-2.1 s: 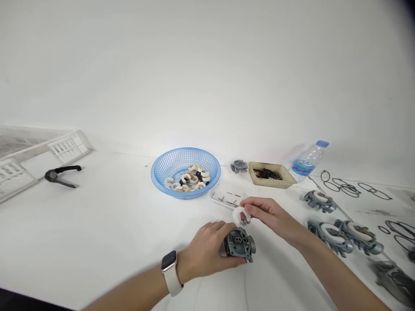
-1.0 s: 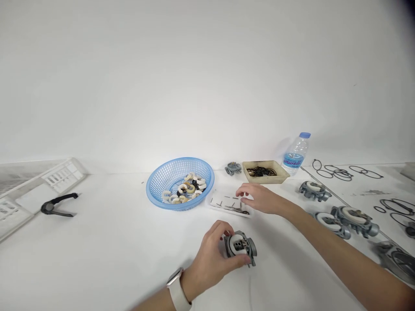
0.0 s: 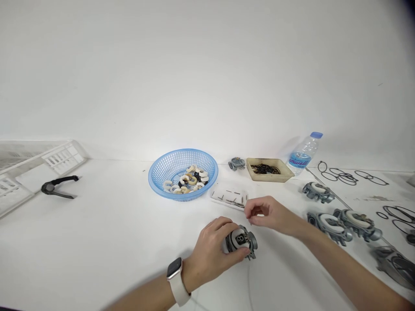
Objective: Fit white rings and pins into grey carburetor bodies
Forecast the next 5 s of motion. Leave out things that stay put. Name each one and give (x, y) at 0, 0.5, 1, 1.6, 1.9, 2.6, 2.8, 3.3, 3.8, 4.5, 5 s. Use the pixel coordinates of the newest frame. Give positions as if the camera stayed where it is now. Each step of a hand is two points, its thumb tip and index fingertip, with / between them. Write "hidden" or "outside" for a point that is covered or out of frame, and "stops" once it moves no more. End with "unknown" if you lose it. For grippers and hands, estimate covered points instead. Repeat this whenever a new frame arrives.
small metal pin: (248, 216) (246, 225) (246, 227) (245, 229) (248, 231) (249, 233) (249, 234) hidden hidden hidden hidden
right hand: (248, 219)/(247, 219) (248, 225)/(247, 226) (248, 225)/(246, 225) (247, 228)/(243, 227) (252, 234)/(243, 228) (256, 244)/(241, 229) (256, 243)/(241, 231) (256, 247)/(240, 232) (256, 247)/(240, 233) (258, 251)/(241, 238) (256, 246)/(241, 237)

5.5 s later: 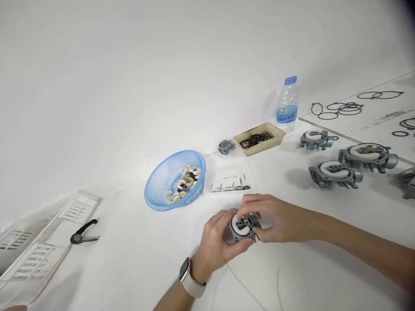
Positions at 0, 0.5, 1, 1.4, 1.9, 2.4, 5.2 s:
right hand: (259, 230)/(241, 226) (258, 228)/(240, 225) (261, 233)/(237, 223) (257, 224)/(234, 214) (258, 230)/(237, 222) (258, 225)/(237, 220) (257, 228)/(239, 227)

